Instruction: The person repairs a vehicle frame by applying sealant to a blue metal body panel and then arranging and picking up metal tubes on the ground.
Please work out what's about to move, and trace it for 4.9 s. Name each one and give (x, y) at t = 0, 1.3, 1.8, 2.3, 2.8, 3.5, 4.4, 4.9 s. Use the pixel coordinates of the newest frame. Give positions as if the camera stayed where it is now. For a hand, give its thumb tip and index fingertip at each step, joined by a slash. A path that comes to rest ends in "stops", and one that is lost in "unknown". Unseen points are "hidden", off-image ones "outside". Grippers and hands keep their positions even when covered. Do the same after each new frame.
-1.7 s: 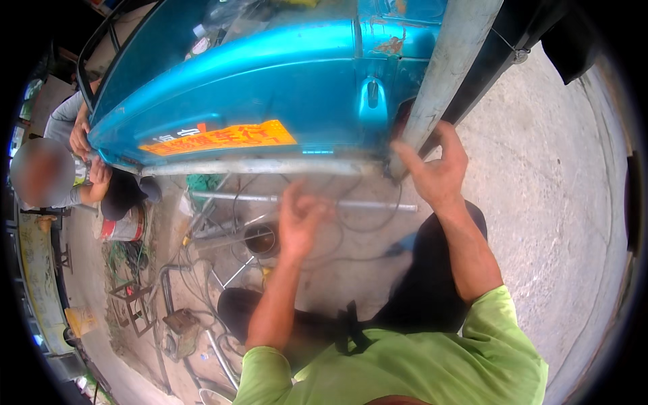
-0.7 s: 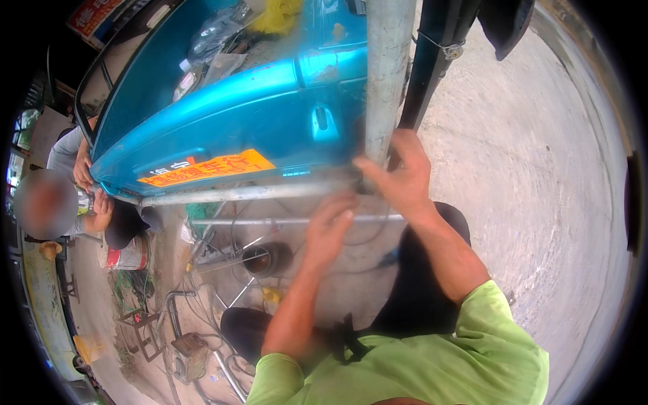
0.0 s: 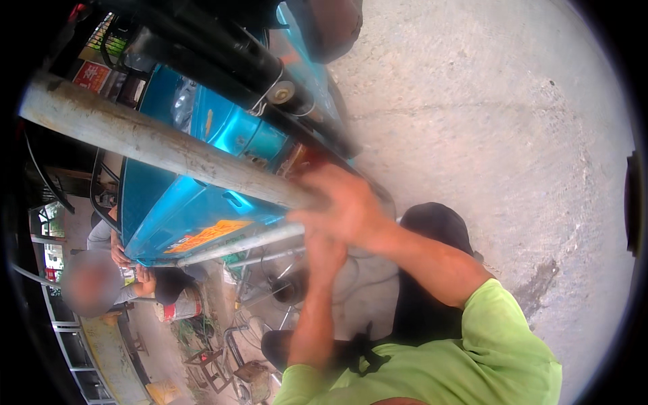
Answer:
grey welded metal tube frame: (253, 241) (250, 233) (246, 234) (247, 240) (240, 243) (229, 250) (244, 238) (245, 237)
left hand: (344, 224)/(338, 212) (342, 217)/(340, 208) (344, 216)/(340, 207) (348, 207)/(343, 203) (355, 203)/(348, 203) (365, 212)/(350, 207) (240, 263)/(237, 258) (198, 277)/(190, 276)
right hand: (299, 219)/(306, 180) (356, 210)/(351, 199) (355, 201)/(353, 195) (354, 231)/(358, 226) (333, 230)/(330, 221) (328, 225)/(324, 223) (329, 208)/(323, 211) (329, 204)/(324, 209)

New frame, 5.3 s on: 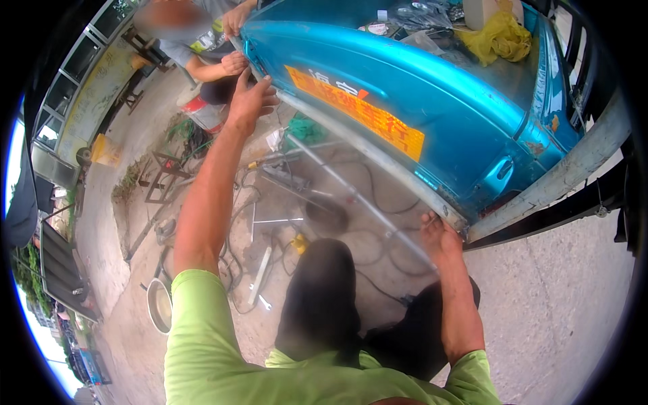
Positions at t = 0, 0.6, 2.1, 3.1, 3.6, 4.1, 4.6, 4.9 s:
grey welded metal tube frame: (362, 145) (358, 145) (359, 142) (370, 144) (376, 138) (374, 139) (362, 137) (365, 141)
left hand: (272, 80)/(249, 74) (260, 69)/(241, 55) (407, 163)/(441, 170) (420, 162)/(440, 162) (423, 161)/(444, 161) (424, 161)/(444, 162) (420, 161)/(442, 161) (416, 161)/(439, 161)
right hand: (443, 212)/(436, 208) (442, 212)/(435, 209) (449, 212)/(442, 208) (393, 220)/(399, 211) (337, 205)/(336, 201) (327, 207)/(326, 203) (327, 204)/(326, 204) (340, 189)/(341, 188)

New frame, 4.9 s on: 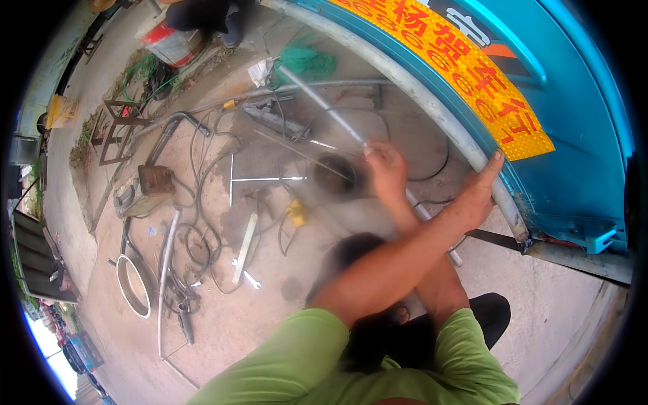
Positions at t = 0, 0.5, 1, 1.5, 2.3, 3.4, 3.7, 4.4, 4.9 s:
grey welded metal tube frame: (420, 96) (435, 121) (446, 129) (418, 112) (476, 165) (475, 173) (475, 172) (476, 177) (466, 164)
left hand: (498, 151)/(505, 149) (485, 148)/(494, 157) (478, 143)/(492, 150) (474, 142)/(481, 135) (489, 147)/(498, 140) (487, 153)/(496, 154) (486, 150)/(495, 155) (487, 151)/(498, 159) (473, 140)/(484, 157)
right hand: (367, 151)/(367, 149) (442, 187)/(441, 185) (464, 207)/(462, 201) (476, 184)/(471, 174) (512, 170)/(505, 155) (521, 175)/(515, 161) (520, 175)/(515, 160) (522, 182)/(516, 170) (514, 166)/(507, 152)

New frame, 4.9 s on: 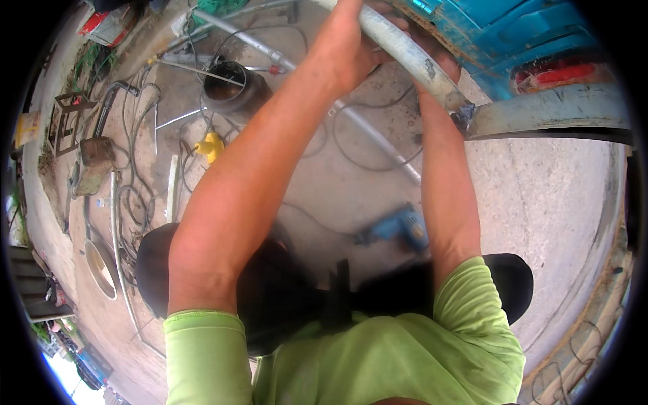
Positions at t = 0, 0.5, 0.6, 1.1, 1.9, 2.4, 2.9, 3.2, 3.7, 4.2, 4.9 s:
grey welded metal tube frame: (370, 22) outside outside outside outside outside outside outside outside outside outside
left hand: outside/(389, 6) outside/(393, 8) outside/(391, 11) outside/(388, 11) outside/(387, 7) outside outside outside outside outside outside
right hand: (451, 25)/(431, 6) (447, 26)/(427, 7) (448, 28)/(429, 10) (444, 28)/(424, 10) (451, 36)/(432, 18) (455, 38)/(436, 20) (454, 37)/(436, 20) (452, 37)/(434, 22) (451, 34)/(433, 19) (447, 34)/(429, 21) (441, 36)/(423, 23)

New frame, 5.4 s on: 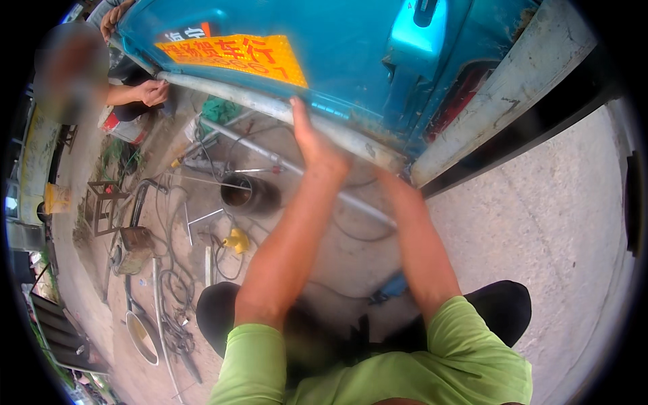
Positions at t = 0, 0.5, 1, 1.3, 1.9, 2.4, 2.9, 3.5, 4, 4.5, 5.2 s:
grey welded metal tube frame: (273, 107) (269, 111) (273, 109) (279, 112) (272, 109) (285, 113) (292, 116) stops
long thin metal rod: (213, 182) (213, 182) (213, 182) (213, 182) (186, 189) (202, 164) (263, 127) (258, 131) (254, 131) (252, 135) (248, 139)
left hand: (293, 100)/(322, 84) (293, 101)/(322, 91) (236, 176)/(238, 188) (204, 174)/(207, 184) (172, 183)/(179, 185) (127, 193)/(139, 187) (161, 149)/(180, 142) (166, 145)/(182, 137) (167, 145)/(183, 139) (167, 148)/(184, 142) (168, 150)/(186, 145)
right hand: (381, 124)/(373, 117) (364, 158)/(365, 137) (368, 160)/(369, 133) (373, 162)/(370, 132) (375, 161)/(375, 116) (368, 161)/(368, 126) (364, 162)/(357, 131) stops

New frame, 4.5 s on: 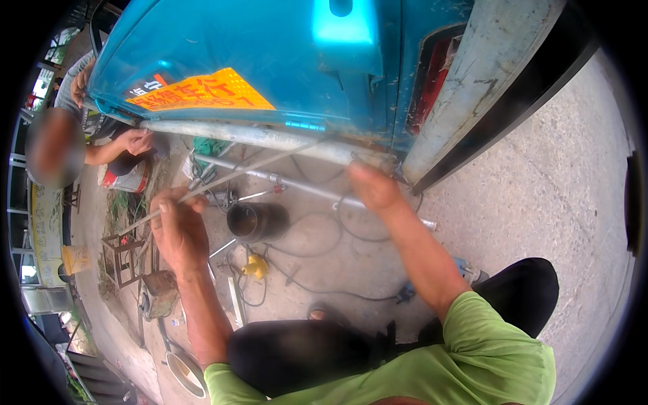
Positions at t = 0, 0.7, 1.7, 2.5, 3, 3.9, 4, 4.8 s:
grey welded metal tube frame: (271, 139) (271, 139) (254, 135) stops
long thin metal rod: (225, 178) (225, 181) (179, 256) (203, 244) (220, 235) stops
left hand: (158, 203)/(172, 193) (160, 204)/(175, 194) (159, 266)/(167, 261) (282, 161)/(301, 161) (277, 129)/(306, 102) (276, 125)/(304, 100) (276, 125)/(304, 100) (267, 127)/(302, 97)

